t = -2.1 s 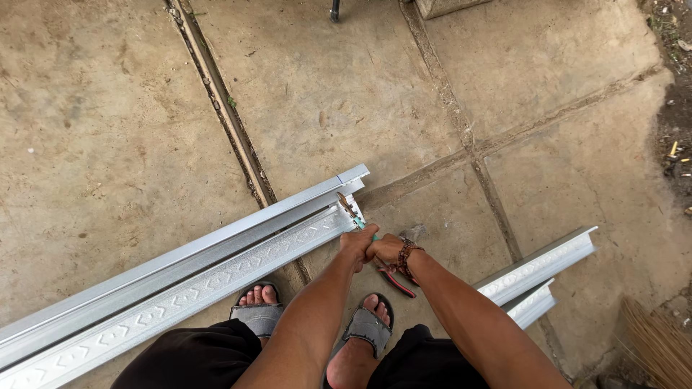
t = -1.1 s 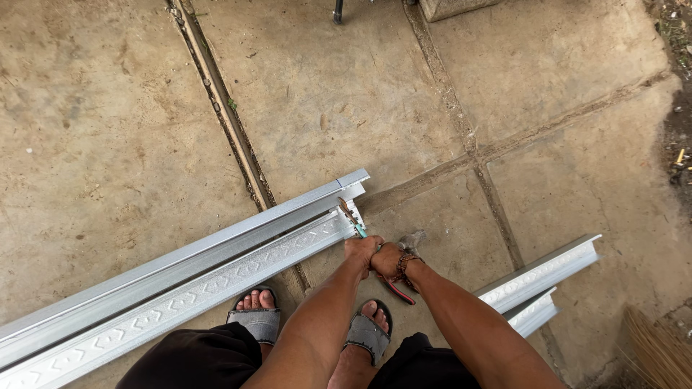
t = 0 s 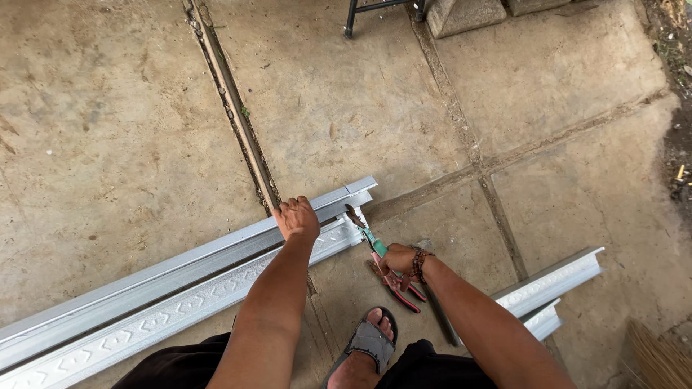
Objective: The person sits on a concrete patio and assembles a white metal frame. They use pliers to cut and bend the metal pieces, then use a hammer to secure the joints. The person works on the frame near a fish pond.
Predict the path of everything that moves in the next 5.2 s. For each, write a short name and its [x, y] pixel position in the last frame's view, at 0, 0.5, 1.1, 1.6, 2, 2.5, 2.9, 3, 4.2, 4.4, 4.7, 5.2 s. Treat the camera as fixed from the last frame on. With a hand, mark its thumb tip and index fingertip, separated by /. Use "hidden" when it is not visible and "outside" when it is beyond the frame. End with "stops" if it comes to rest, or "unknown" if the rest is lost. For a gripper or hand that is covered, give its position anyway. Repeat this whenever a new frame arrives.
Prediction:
teal and pink tin snips: [370, 238] [370, 237] [402, 250] [400, 238] [394, 237] [389, 258] [379, 255] [378, 254] [367, 245] [367, 241] [364, 232] [365, 234]
left hand: [307, 215]/[298, 200] [303, 208]/[302, 203] [302, 208]/[301, 203] [296, 206]/[295, 202] [295, 213]/[293, 203] [299, 211]/[300, 205] [302, 213]/[302, 206] [302, 213]/[302, 206] [302, 217]/[300, 206] [334, 222]/[315, 211] [389, 235]/[380, 250] [391, 247]/[374, 262]
right hand: [384, 273]/[386, 275] [382, 267]/[390, 281] [428, 282]/[423, 278] [411, 262]/[417, 235] [395, 264]/[407, 247] [396, 288]/[394, 287] [385, 292]/[385, 289] [385, 287]/[386, 283] [372, 277]/[379, 285] [368, 270]/[375, 277] [372, 262]/[379, 271] [369, 268]/[371, 270]

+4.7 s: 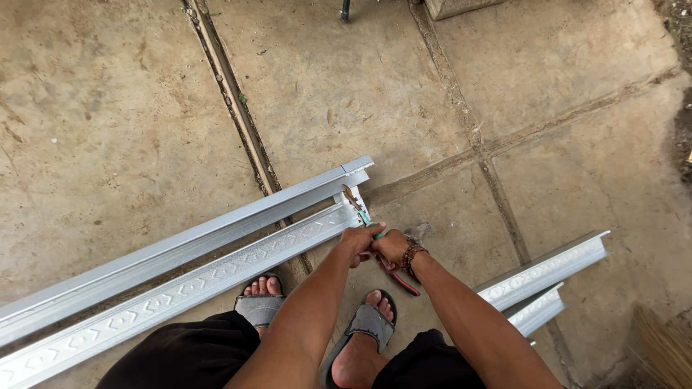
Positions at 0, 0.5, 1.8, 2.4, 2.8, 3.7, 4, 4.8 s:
teal and pink tin snips: [364, 218] [366, 220] [377, 237] [370, 224] [369, 226] [374, 229] [371, 233] [370, 237]
long embossed metal channel: [186, 247] [186, 247] [197, 259] [191, 251] [191, 251] [199, 249] stops
left hand: [389, 220]/[381, 236] [391, 232]/[375, 248] [313, 203]/[313, 196] [395, 226]/[394, 242] [395, 233]/[387, 246] [323, 194]/[323, 183] stops
right hand: [373, 248]/[380, 256] [370, 254]/[373, 255] [380, 268]/[384, 273] [377, 257]/[382, 262] [380, 261]/[384, 268] [381, 258]/[389, 269] [385, 262]/[393, 266] [374, 271]/[377, 269]

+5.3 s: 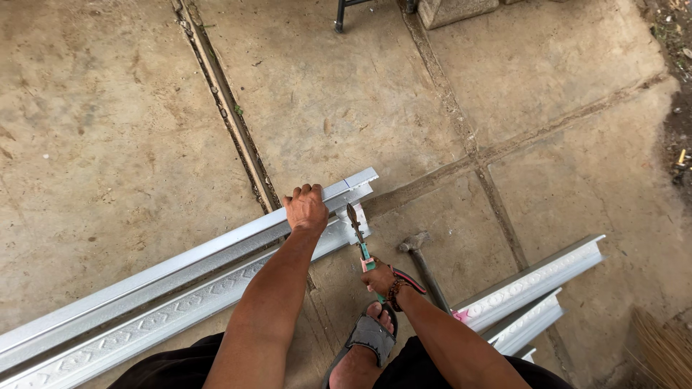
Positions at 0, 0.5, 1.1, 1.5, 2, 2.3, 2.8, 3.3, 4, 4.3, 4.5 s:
teal and pink tin snips: [364, 251] [371, 244] [367, 236] [364, 238] [361, 235] [360, 229] [365, 235] [362, 232] [367, 234] stops
long embossed metal channel: [189, 267] [191, 270] [189, 273] [182, 275] [175, 270] [185, 266] [185, 266] [185, 266] [189, 261] [188, 266] [188, 270]
left hand: [316, 206]/[316, 193] [316, 206]/[318, 195] [315, 208]/[316, 198] [314, 212]/[314, 200] [326, 210]/[312, 193] [373, 225]/[371, 244] [372, 229]/[371, 252] [382, 239]/[375, 247] [304, 202]/[304, 194] [305, 206]/[307, 199] [307, 209]/[308, 200]
right hand: [362, 284]/[367, 283] [379, 265]/[375, 272] [372, 256]/[378, 262] [367, 269]/[367, 271] [364, 260]/[368, 269] [362, 259]/[371, 267] [364, 270]/[374, 275] [364, 260]/[372, 263] [368, 248]/[383, 272] [367, 251]/[386, 278] [369, 256]/[386, 280]

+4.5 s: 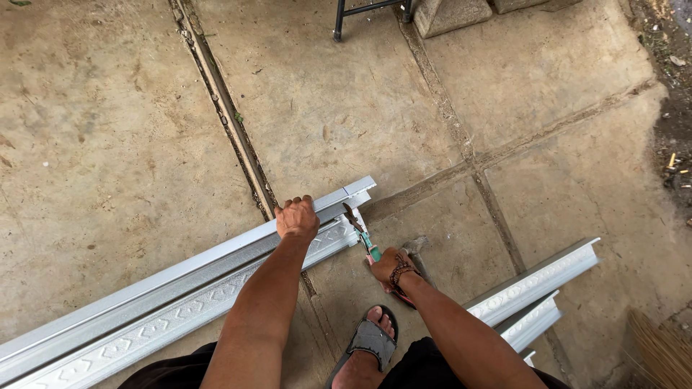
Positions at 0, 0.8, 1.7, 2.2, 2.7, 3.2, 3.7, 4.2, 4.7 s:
left hand: [306, 214]/[307, 206] [313, 222]/[314, 211] [310, 225]/[308, 213] [309, 224]/[308, 213] [308, 223]/[307, 212] [306, 221]/[305, 211] [368, 230]/[354, 247] [382, 235]/[373, 254] [381, 237]/[367, 257]
right hand: [368, 261]/[385, 285] [371, 272]/[374, 271] [361, 277]/[364, 283] [370, 278]/[372, 279] [367, 272]/[371, 279] [365, 277]/[367, 281] [367, 257]/[371, 269] [366, 267]/[375, 271] [369, 266]/[371, 266]

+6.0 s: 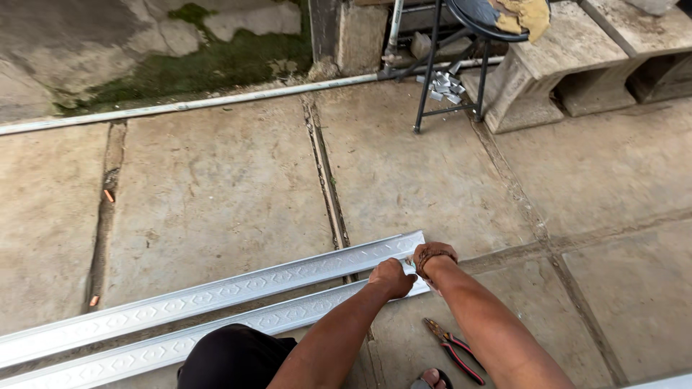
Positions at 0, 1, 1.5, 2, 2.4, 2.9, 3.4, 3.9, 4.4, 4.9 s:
teal and pink tin snips: hidden [387, 280] [460, 247] [521, 302] [525, 308] stops
red and black pliers: [453, 349] [453, 349] [453, 349] [453, 349] [453, 349] [453, 349] [453, 349] [453, 349] [444, 338] [448, 347]
long embossed metal channel: [214, 294] [209, 297] [249, 286] [286, 274] [283, 272] [218, 295] [201, 298] [213, 292] [231, 293] [261, 289]
left hand: [418, 278]/[396, 271] [366, 258]/[357, 247] [362, 255]/[350, 243] [362, 257]/[350, 242] [380, 251]/[372, 234] [369, 249]/[369, 227] [349, 241]/[345, 221] [354, 237]/[348, 219] [365, 264]/[360, 241] [352, 283]/[343, 250]
right hand: [436, 280]/[433, 270] [392, 242]/[399, 247] [505, 240]/[502, 240] [559, 319]/[547, 314] [531, 314]/[555, 326] [445, 245]/[452, 238] [395, 278]/[401, 271] [439, 318]/[447, 315] [448, 330]/[452, 324] [447, 378]/[460, 373]

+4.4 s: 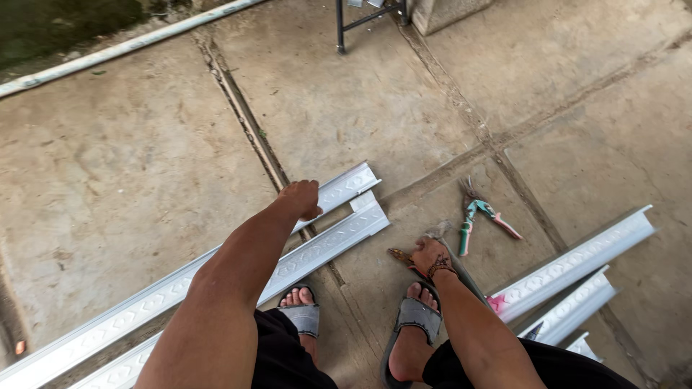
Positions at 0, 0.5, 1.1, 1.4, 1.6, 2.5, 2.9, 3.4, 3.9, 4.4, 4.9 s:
red and black pliers: [411, 263] [414, 274] [420, 254] [414, 223] [401, 213] [393, 212] [391, 214] [389, 216] [395, 225] [396, 224] [389, 204]
long embossed metal channel: [189, 283] [225, 264] [263, 242] [250, 247] [217, 260] [211, 272] [214, 276] [214, 282] [221, 287] [218, 287] [214, 265]
left hand: [321, 213]/[311, 190] [315, 233]/[297, 202] [310, 221]/[300, 203] [307, 213]/[299, 195] [301, 201]/[299, 187] [312, 203]/[308, 196] [318, 204]/[313, 199] [317, 209]/[313, 199] [323, 235]/[318, 221] [323, 234]/[312, 234] [317, 214]/[306, 214]
right hand: [414, 248]/[417, 242] [421, 289]/[432, 280] [417, 277]/[423, 280] [413, 235]/[414, 239] [399, 228]/[396, 224] [386, 220]/[394, 229] [381, 215]/[392, 220] [383, 230]/[387, 233] [395, 242]/[397, 244] [399, 239]/[400, 238] [391, 217]/[393, 217]

